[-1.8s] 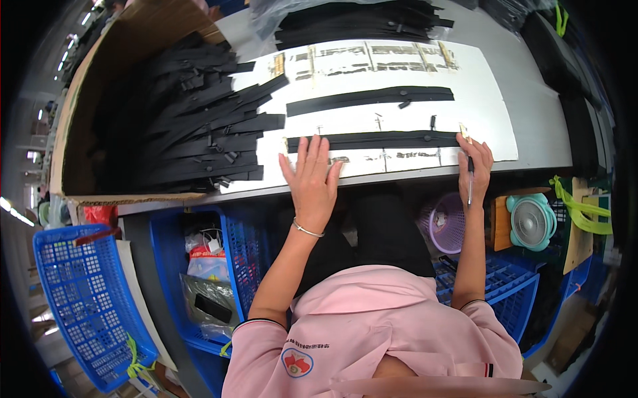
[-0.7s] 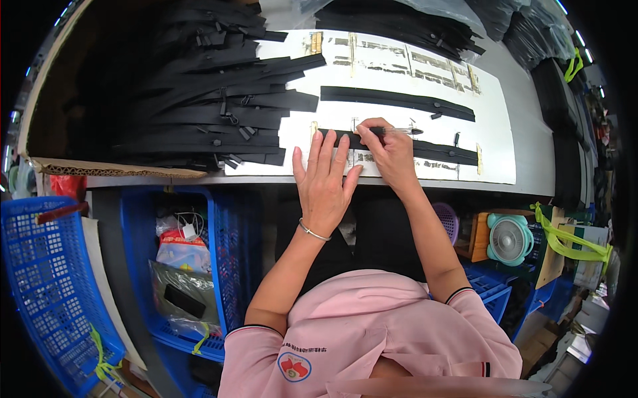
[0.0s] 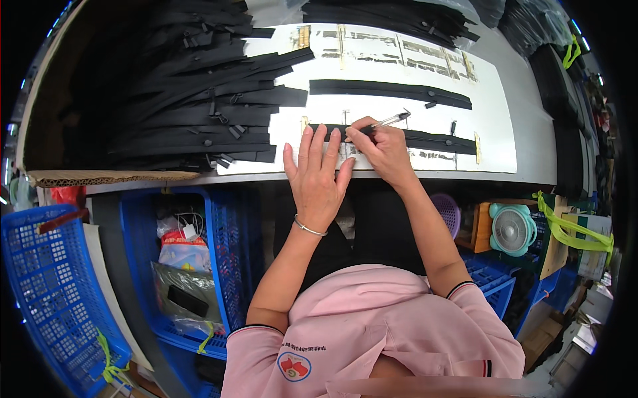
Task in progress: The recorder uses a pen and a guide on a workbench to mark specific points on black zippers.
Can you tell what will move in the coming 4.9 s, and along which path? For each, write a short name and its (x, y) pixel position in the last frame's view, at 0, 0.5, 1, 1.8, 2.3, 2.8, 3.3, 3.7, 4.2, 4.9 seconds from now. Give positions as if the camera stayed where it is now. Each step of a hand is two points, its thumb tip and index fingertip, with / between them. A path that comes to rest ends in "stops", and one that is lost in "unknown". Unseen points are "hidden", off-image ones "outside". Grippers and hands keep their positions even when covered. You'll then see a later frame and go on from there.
clear pen with black grip: (379, 124) (447, 125) (434, 123) (424, 123) (481, 133) (476, 134) (470, 134) (473, 138) (478, 138) (487, 145)
black zipper: (394, 137) (391, 138) (394, 137) (395, 137) (393, 138) (389, 140) (387, 141) (388, 139) (384, 140) (400, 109)
left hand: (349, 162)/(337, 134) (344, 162)/(334, 133) (371, 166)/(368, 132) (389, 165)/(391, 141) (388, 164)/(390, 142) (441, 154)/(448, 135) (440, 148)/(443, 142) (440, 148)/(443, 141) (438, 151)/(444, 136) (353, 120)/(357, 96)
right hand: (352, 134)/(354, 140) (414, 122)/(409, 125) (411, 122)/(409, 127) (407, 133)/(406, 135) (463, 128)/(457, 132) (460, 129)/(454, 133) (454, 130)/(451, 134) (455, 134)/(452, 139) (456, 140)/(453, 145) (466, 135)/(461, 138)

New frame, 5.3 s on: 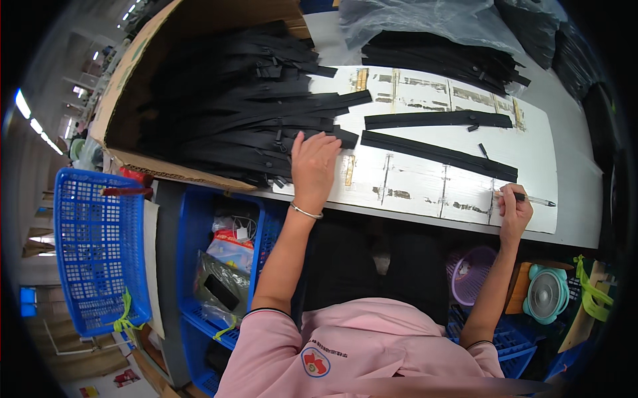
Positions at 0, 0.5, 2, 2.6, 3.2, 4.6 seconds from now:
clear pen with black grip: (524, 198) (509, 220) (428, 172) (425, 174) (474, 187) (467, 173)
black zipper: (274, 142) (394, 183) (438, 187) (436, 187) (434, 186) (438, 182)
left hand: (337, 150)/(339, 144) (455, 189)/(460, 181) (390, 206)/(381, 176) (391, 206)/(382, 176) (388, 206)/(381, 177) (433, 199)/(436, 185)
right hand: (507, 188)/(503, 189) (496, 197)/(496, 186) (400, 168)/(401, 168) (398, 173)/(399, 175) (446, 176)/(439, 181) (449, 178)/(448, 183)

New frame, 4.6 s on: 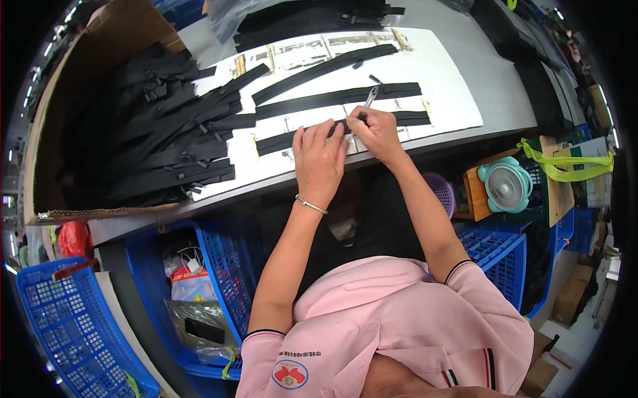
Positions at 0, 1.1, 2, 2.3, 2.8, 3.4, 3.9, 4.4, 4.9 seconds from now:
clear pen with black grip: (366, 105) (418, 157) (423, 112) (422, 112) (444, 114) (438, 107) (439, 118) (409, 164) (432, 151)
black zipper: (343, 127) (344, 129) (341, 132) (340, 132) (337, 122) (336, 94) stops
black zipper: hidden hidden hidden hidden hidden (197, 109) (297, 134) (332, 132) (340, 131)
left hand: (343, 142)/(340, 128) (388, 125)/(388, 118) (391, 127)/(390, 121) (389, 126)/(390, 120) (387, 136)/(381, 112) (222, 104)/(215, 93) (318, 131)/(318, 123) (342, 157)/(333, 132) (300, 167)/(279, 144)
right hand: (350, 117)/(352, 123) (407, 130)/(411, 115) (402, 108)/(401, 114) (402, 111)/(400, 117) (420, 109)/(414, 118) (416, 104)/(410, 108) (417, 100)/(413, 93) (402, 138)/(406, 120) (424, 130)/(424, 115)

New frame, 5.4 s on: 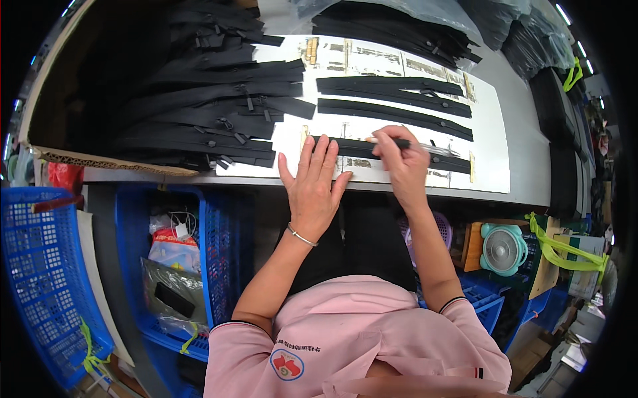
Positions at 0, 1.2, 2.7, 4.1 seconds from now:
clear pen with black grip: (409, 145) (377, 140) (426, 150) (461, 154)
right hand: (382, 136)/(374, 133) (351, 146)/(350, 152) (408, 146)/(404, 153) (449, 147)/(444, 151)

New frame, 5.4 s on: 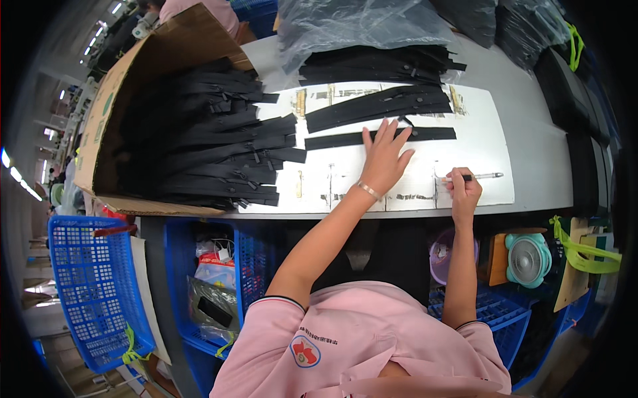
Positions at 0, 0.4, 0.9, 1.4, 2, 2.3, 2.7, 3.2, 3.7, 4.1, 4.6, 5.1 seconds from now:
clear pen with black grip: (473, 176) (471, 178) (472, 179) (424, 223) (458, 226) (462, 224) (430, 199) (366, 179) (366, 181) (372, 182) (419, 180) (413, 179)
black zipper: hidden hidden (223, 163) (348, 196) (383, 183) stops
left hand: (407, 153)/(406, 132) (269, 159)/(267, 139) (286, 161)/(287, 158) (405, 188)/(409, 177) (357, 202)/(352, 181) (343, 212)/(328, 186) (346, 212)/(330, 184) unknown
right hand: (455, 170)/(449, 176) (453, 171)/(448, 177) (453, 171)/(448, 175) (420, 198)/(423, 186) (455, 203)/(460, 191) (459, 202)/(463, 189) (405, 184)/(403, 175) (344, 177)/(345, 176) (345, 183)/(345, 183) (350, 186)/(349, 190) (399, 173)/(399, 176) (396, 174)/(396, 179)

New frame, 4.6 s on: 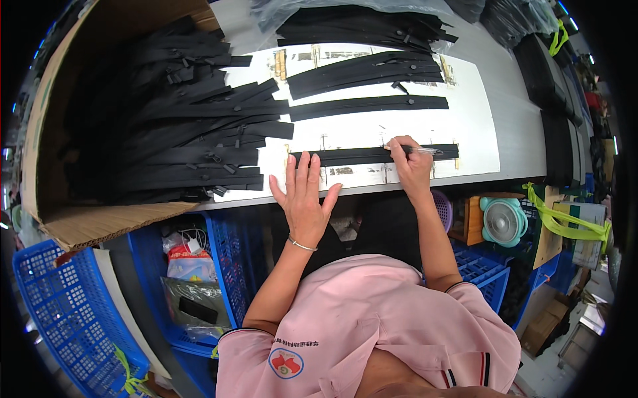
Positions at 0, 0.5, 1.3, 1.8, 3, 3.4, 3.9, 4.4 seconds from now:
clear pen with black grip: (414, 149) (407, 149) (404, 152) (459, 146) (447, 152) (451, 151) (464, 156) (463, 153)
black zipper: (375, 155) (375, 156) (376, 154) (375, 154) (376, 156) (374, 155) (371, 113) (375, 112)
left hand: (336, 186)/(315, 158) (377, 165)/(376, 152) (374, 161)/(375, 155) (370, 161)/(371, 156) (419, 159)/(420, 151) (414, 168)/(418, 148) (407, 129)/(404, 110) (233, 123)/(234, 116)
right hand: (392, 142)/(391, 145) (389, 143)/(388, 148) (387, 150)/(386, 157) (441, 140)/(433, 146) (432, 148)/(428, 154) (434, 148)/(430, 155) (448, 147)/(440, 150) (443, 144)/(436, 148)

